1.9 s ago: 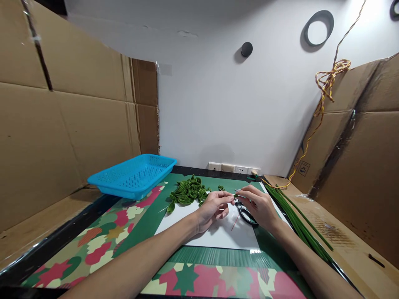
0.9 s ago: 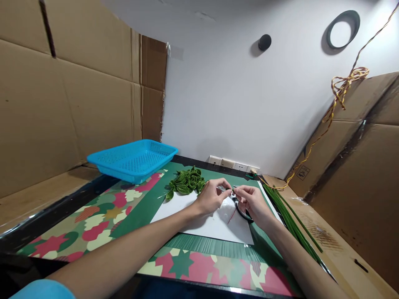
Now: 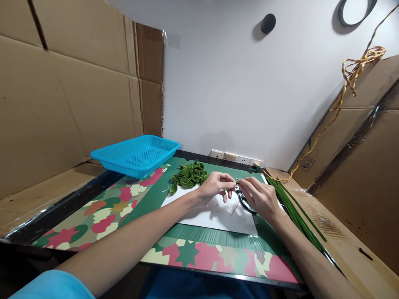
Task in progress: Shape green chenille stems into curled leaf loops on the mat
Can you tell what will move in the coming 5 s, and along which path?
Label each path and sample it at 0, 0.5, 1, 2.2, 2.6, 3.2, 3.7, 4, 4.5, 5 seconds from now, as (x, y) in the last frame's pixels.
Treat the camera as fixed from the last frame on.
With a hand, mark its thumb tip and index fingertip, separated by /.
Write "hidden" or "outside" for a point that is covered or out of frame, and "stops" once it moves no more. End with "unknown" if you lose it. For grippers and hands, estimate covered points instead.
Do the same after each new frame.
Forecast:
right hand: (242, 186)/(238, 184) (238, 178)/(240, 186) (238, 180)/(235, 183) (239, 182)/(239, 190) (240, 184)/(240, 190) (242, 192)/(241, 196) (242, 187)/(245, 196) (243, 190)/(240, 193) (243, 190)/(238, 192) (244, 190)/(244, 196)

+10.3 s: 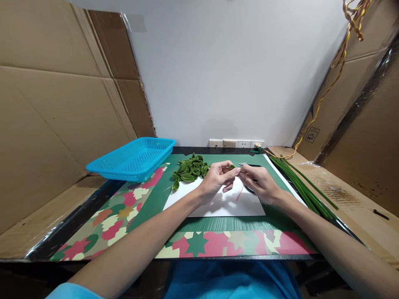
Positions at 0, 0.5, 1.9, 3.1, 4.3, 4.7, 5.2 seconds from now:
small green chenille stem piece: (233, 168) (238, 170) stops
left hand: (242, 170)/(235, 176) (241, 167)/(237, 179) (240, 170)/(230, 184) (240, 173)/(241, 179) (236, 175)/(237, 181) stops
right hand: (240, 175)/(249, 183) (241, 174)/(244, 180) (240, 176)/(240, 181) (241, 174)/(247, 183) (241, 169)/(243, 179) stops

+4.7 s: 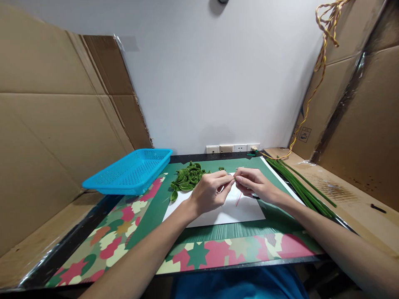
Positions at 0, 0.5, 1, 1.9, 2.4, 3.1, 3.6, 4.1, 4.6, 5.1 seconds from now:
left hand: (234, 182)/(233, 190) (233, 183)/(235, 189) (233, 184)/(235, 188) (233, 183)/(235, 189) (232, 183)/(233, 189) (236, 177)/(236, 186) (237, 178)/(238, 186) (230, 179)/(227, 193) (230, 183)/(230, 191) (237, 177)/(237, 182)

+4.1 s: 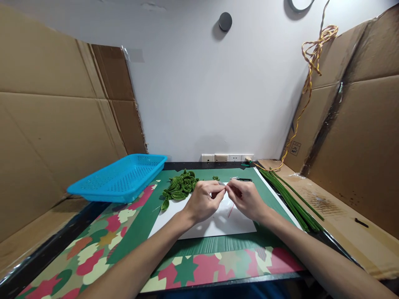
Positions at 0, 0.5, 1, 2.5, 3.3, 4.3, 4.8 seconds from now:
left hand: (225, 189)/(221, 204) (224, 194)/(224, 202) (231, 188)/(231, 194) (230, 189)/(227, 197) (231, 187)/(228, 188) (230, 183)/(230, 190) (230, 185)/(231, 191)
right hand: (227, 188)/(230, 196) (225, 188)/(231, 200) (230, 185)/(235, 193) (231, 188)/(231, 190) (232, 186)/(229, 189) (231, 187)/(231, 185) (231, 187)/(230, 186)

